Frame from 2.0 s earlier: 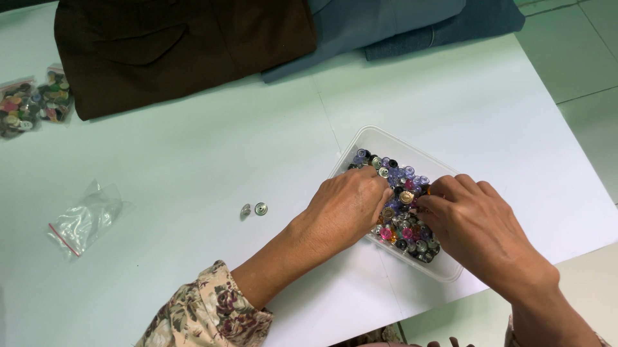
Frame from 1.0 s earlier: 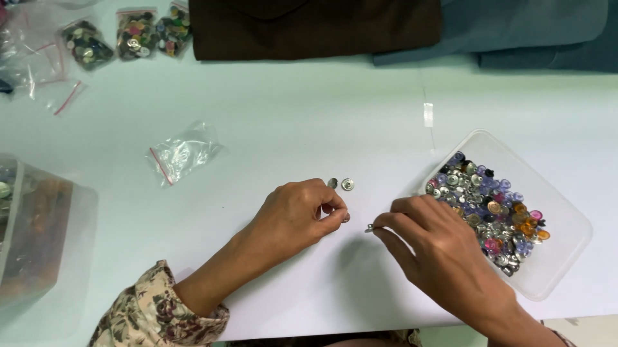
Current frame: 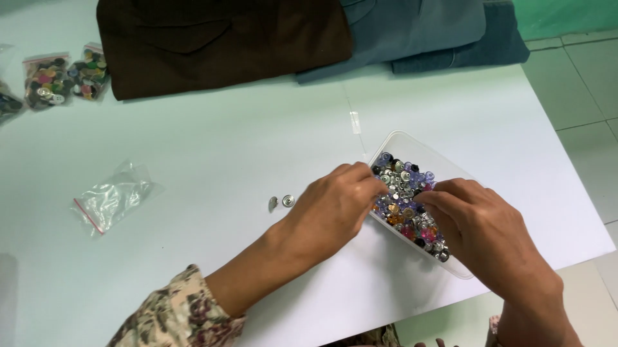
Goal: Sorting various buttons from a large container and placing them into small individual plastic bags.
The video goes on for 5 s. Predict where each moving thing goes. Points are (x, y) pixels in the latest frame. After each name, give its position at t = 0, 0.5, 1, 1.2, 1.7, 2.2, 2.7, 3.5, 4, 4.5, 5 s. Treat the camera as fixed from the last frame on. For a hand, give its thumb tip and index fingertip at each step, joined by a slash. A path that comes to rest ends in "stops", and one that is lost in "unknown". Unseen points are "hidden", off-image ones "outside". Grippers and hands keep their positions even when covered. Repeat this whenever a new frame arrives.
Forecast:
left hand: (370, 200)/(384, 192) (381, 180)/(394, 182) (380, 189)/(384, 194) (396, 188)/(400, 201) (371, 213)/(368, 217) (280, 253)/(270, 265) (273, 252)/(284, 240) (375, 186)/(383, 188) (370, 190)/(379, 185) (374, 179)/(383, 184) (385, 196)/(389, 206)
right hand: (428, 209)/(420, 198) (417, 187)/(425, 188) (432, 205)/(422, 197) (432, 209)/(421, 202) (414, 220)/(399, 203) (305, 253)/(296, 244) (301, 259)/(292, 244) (408, 194)/(404, 190) (409, 199)/(407, 191) (407, 202)/(414, 197) (434, 240)/(412, 232)

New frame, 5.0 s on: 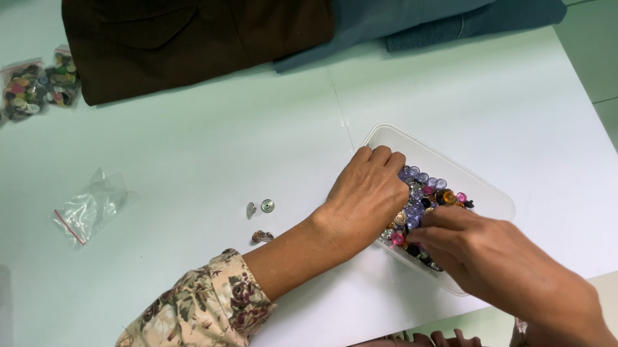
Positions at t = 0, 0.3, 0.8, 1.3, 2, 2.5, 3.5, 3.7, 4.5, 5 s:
left hand: (378, 195)/(383, 206) (364, 189)/(379, 202) (358, 174)/(373, 192) (367, 175)/(373, 194) (380, 191)/(379, 193) (370, 199)/(367, 200) (247, 285)/(242, 291) (247, 290)/(243, 286) (367, 262)/(376, 248) (398, 206)/(402, 207)
right hand: (429, 247)/(406, 237) (441, 214)/(424, 184) (433, 226)/(419, 231) (426, 188)/(424, 187) (419, 200)/(420, 193) (407, 210)/(407, 200) (277, 282)/(274, 274) (277, 284)/(274, 274) (434, 263)/(427, 237) (490, 216)/(422, 190)

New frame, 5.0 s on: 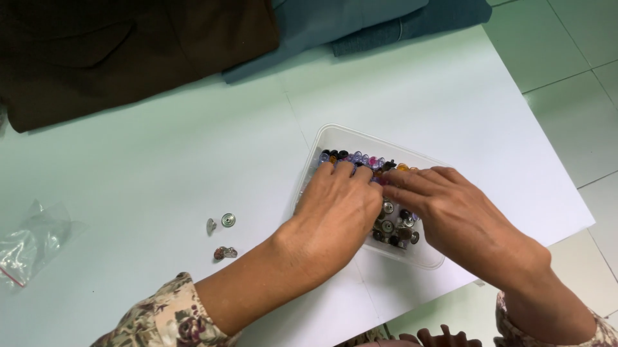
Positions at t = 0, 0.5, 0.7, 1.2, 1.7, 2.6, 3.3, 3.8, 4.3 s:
silver metal shank button: hidden hidden hidden hidden hidden (219, 190) (214, 197) (210, 201) (210, 201)
silver metal shank button: hidden hidden hidden hidden hidden (246, 210) (228, 202) stops
left hand: (359, 208)/(363, 208) (373, 190)/(383, 199) (379, 187)/(386, 198) (387, 192)/(365, 200) (386, 194)/(367, 196) (211, 187)/(213, 197) (202, 196)/(204, 190) (372, 245)/(361, 234) (350, 246)/(362, 253)
right hand: (443, 208)/(379, 189) (439, 199)/(421, 185) (413, 194)/(414, 191) (405, 214)/(396, 203) (410, 207)/(391, 192) (233, 219)/(224, 211) (230, 213)/(218, 205) (434, 214)/(403, 202) (440, 191)/(395, 188)

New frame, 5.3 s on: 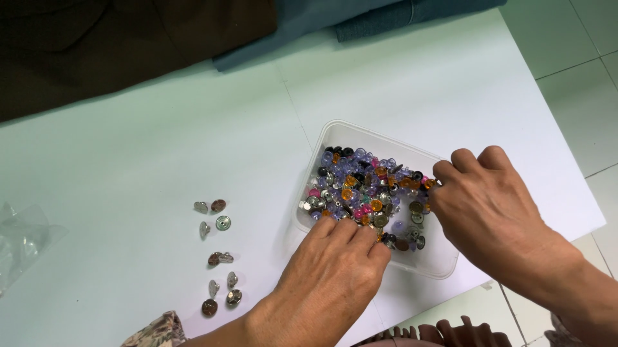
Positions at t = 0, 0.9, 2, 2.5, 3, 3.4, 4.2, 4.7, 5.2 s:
small clear zip bag with red strip: (17, 246) (17, 246) (17, 246) (17, 246) (17, 246) (17, 246) (34, 241) (60, 263) (149, 198)
silver metal shank button: hidden hidden hidden (287, 300) (222, 341) (221, 323) stops
silver metal shank button: hidden hidden hidden (372, 275) (249, 320) (247, 304) stops
left hand: (356, 263)/(366, 265) (382, 232)/(385, 203) (368, 226)/(369, 224) (277, 310)/(268, 302) (217, 341)/(209, 342) (167, 339)/(168, 332) (24, 289)/(20, 274) (4, 342)/(11, 253) (162, 198)/(150, 198)
right hand: (467, 195)/(462, 221) (394, 214)/(394, 211) (411, 195)/(410, 201) (366, 288)/(367, 278) (239, 333)/(236, 325) (213, 329)/(198, 309) (91, 225)/(95, 222) (107, 251)/(121, 242) (200, 194)/(189, 179)

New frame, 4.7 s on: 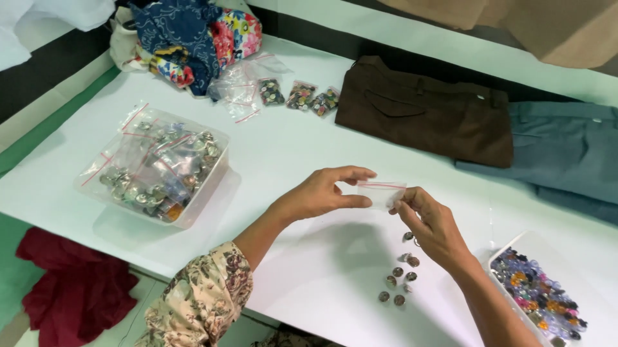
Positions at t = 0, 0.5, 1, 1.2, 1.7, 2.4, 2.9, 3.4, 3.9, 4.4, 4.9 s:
small clear zip bag with red strip: (380, 195) (414, 197) (417, 215) (422, 217) (411, 220) (401, 208) (406, 217) (406, 216) (401, 210) (403, 215) (408, 223)
silver metal shank button: (408, 236) (408, 236) (408, 236) (408, 236) (408, 236) (408, 236) (408, 236) (408, 236) (410, 235) (412, 233) (425, 226)
silver metal shank button: (417, 241) (417, 241) (417, 241) (417, 241) (417, 241) (417, 241) (417, 241) (417, 241) (416, 239) (415, 237) (428, 228)
silver metal shank button: (410, 223) (410, 223) hidden hidden hidden (409, 225) (435, 220) hidden hidden hidden hidden
silver metal shank button: (420, 229) (420, 229) hidden hidden hidden (417, 230) (442, 224) hidden hidden hidden hidden
left hand: (369, 207)/(369, 177) (424, 201)/(417, 197) (418, 200)/(408, 212) (415, 202)/(410, 214) (420, 244)/(432, 214) (405, 229)/(414, 194) (409, 237)/(418, 203) (406, 236)/(418, 204) (403, 230)/(412, 198) (404, 233)/(414, 202) (404, 242)/(419, 212)
right hand: (399, 205)/(395, 206) (450, 211)/(451, 201) (409, 230)/(414, 219) (416, 226)/(417, 225) (424, 229)/(420, 229) (411, 227)/(409, 222) (426, 222)/(429, 215) (437, 221)/(436, 213) (403, 245)/(402, 239) (417, 242)/(412, 232) (431, 228)/(426, 220)

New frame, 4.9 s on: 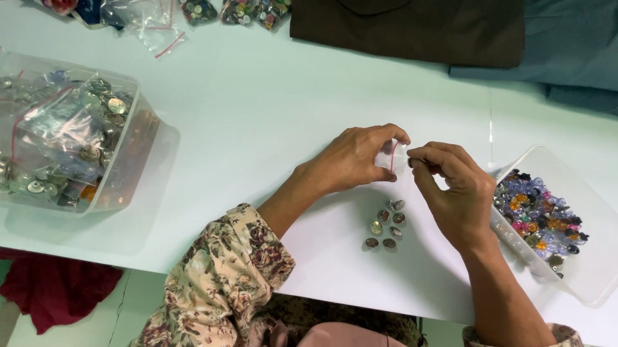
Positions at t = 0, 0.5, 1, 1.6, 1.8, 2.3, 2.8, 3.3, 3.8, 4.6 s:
small clear zip bag with red strip: (391, 158) (386, 152) (372, 131) (393, 164) (391, 162) (385, 153) (387, 158) (394, 169) (375, 148) (384, 160)
silver metal shank button: (399, 204) (399, 204) (406, 186) (416, 163) hidden hidden hidden hidden hidden hidden
silver metal shank button: (392, 204) (392, 204) (400, 186) (409, 162) hidden hidden hidden hidden hidden hidden
silver metal shank button: (399, 218) (399, 218) (399, 218) (399, 218) (399, 218) (399, 216) (400, 215) (409, 173) hidden hidden
silver metal shank button: (396, 231) (396, 231) (396, 231) (396, 231) (396, 231) (400, 225) (404, 218) (412, 176) hidden hidden
left hand: (387, 181)/(403, 142) (386, 177)/(400, 136) (379, 157)/(387, 121) (394, 185)/(407, 153) (392, 184)/(406, 149) (386, 179)/(398, 142) (385, 183)/(398, 145) (395, 190)/(408, 160) (380, 168)/(389, 137) (388, 182)/(399, 149)
right hand: (418, 162)/(412, 153) (417, 159)/(413, 150) (380, 205)/(373, 193) (412, 169)/(417, 157) (416, 168)/(418, 156) (393, 231)/(386, 216) (396, 226)/(395, 220) (415, 179)/(415, 167) (375, 226)/(374, 200) (406, 179)/(408, 175)

